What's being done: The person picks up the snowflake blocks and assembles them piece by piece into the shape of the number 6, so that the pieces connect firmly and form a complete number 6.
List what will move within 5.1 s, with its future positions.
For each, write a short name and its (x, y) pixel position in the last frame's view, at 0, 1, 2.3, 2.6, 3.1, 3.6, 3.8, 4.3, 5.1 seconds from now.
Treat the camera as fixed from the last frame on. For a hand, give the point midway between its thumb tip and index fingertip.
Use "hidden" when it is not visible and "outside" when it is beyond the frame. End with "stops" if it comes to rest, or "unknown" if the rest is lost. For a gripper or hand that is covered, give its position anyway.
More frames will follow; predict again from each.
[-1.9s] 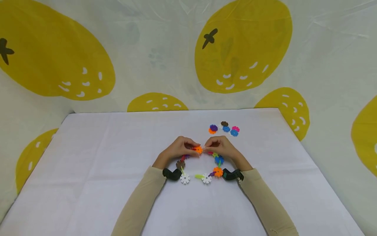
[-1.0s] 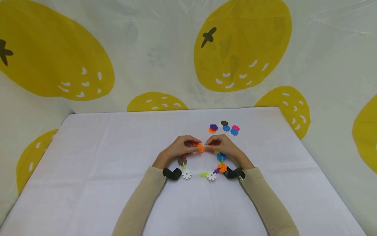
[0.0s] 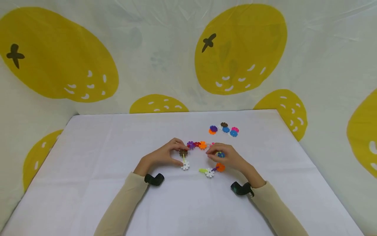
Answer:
multicolored snowflake block assembly: (204, 157) (205, 151) (205, 150) (204, 149) (205, 149) (206, 150) stops
left hand: (190, 159) (194, 158) (201, 163) (202, 162) (203, 161) (204, 164) (205, 164) (205, 166) (201, 154)
right hand: (213, 158) (209, 166) (209, 164) (210, 163) (211, 162) (213, 162) (213, 163) (211, 165) (218, 151)

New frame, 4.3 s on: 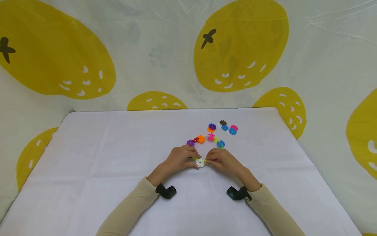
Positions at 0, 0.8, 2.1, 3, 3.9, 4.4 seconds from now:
multicolored snowflake block assembly: (205, 149) (207, 150) (201, 157) (204, 156) (205, 153) (203, 151)
left hand: (204, 164) (200, 153) (191, 168) (201, 172) (204, 165) (205, 164)
right hand: (209, 164) (217, 150) (214, 170) (212, 168) (211, 166) (210, 164)

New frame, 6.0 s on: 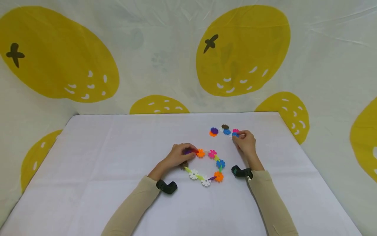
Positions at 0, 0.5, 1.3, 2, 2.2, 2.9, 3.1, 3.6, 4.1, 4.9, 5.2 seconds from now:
multicolored snowflake block assembly: (203, 167) (203, 167) (202, 169) (201, 172) (201, 172) (199, 173) (198, 173) (198, 172) (198, 173) (198, 170) (198, 167)
blue snowflake block: (235, 135) (235, 134) (232, 136) (215, 144) (212, 145) (206, 154) (205, 154) (204, 155) (204, 155) (202, 151) (199, 149)
right hand: (240, 136) (240, 135) (238, 134) (220, 141) (217, 143) (212, 153) (211, 154) (211, 155) (211, 156) (214, 146) (216, 139)

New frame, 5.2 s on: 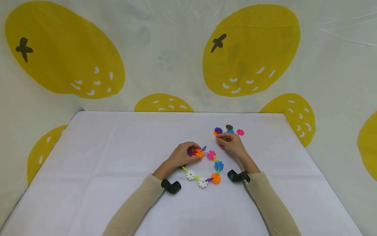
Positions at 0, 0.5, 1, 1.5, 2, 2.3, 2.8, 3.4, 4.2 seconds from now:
purple snowflake block: (219, 130) (218, 130) (216, 130) (216, 133) (211, 139) (208, 143) (206, 146) (206, 146) (202, 142)
right hand: (220, 139) (223, 130) (223, 131) (222, 133) (216, 137) (212, 142) stops

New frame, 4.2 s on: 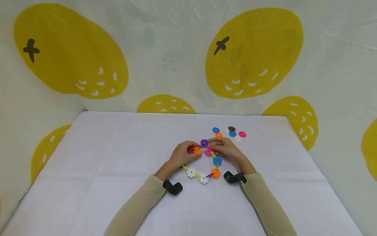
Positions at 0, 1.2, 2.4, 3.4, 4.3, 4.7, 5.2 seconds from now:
multicolored snowflake block assembly: (200, 163) (201, 172) stops
purple snowflake block: (204, 144) (201, 150) (201, 151) (201, 151) (200, 152) (200, 152) (197, 153)
orange snowflake block: (219, 136) (219, 135) (219, 138) (208, 148) (205, 150) (205, 148) (201, 148)
right hand: (213, 144) (221, 137) (223, 137) (214, 148) (211, 151) (210, 148) (221, 139)

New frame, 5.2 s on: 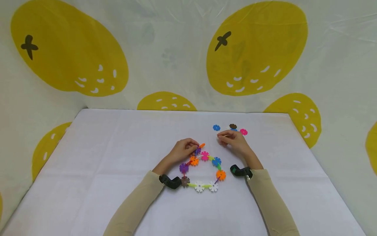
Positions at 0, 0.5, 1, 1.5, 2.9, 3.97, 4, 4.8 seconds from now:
white snowflake block: (239, 136) (239, 136) (239, 136) (239, 136) (223, 140) (209, 144) stops
right hand: (222, 137) (239, 135) (246, 136) (243, 137) (228, 138) (215, 142) stops

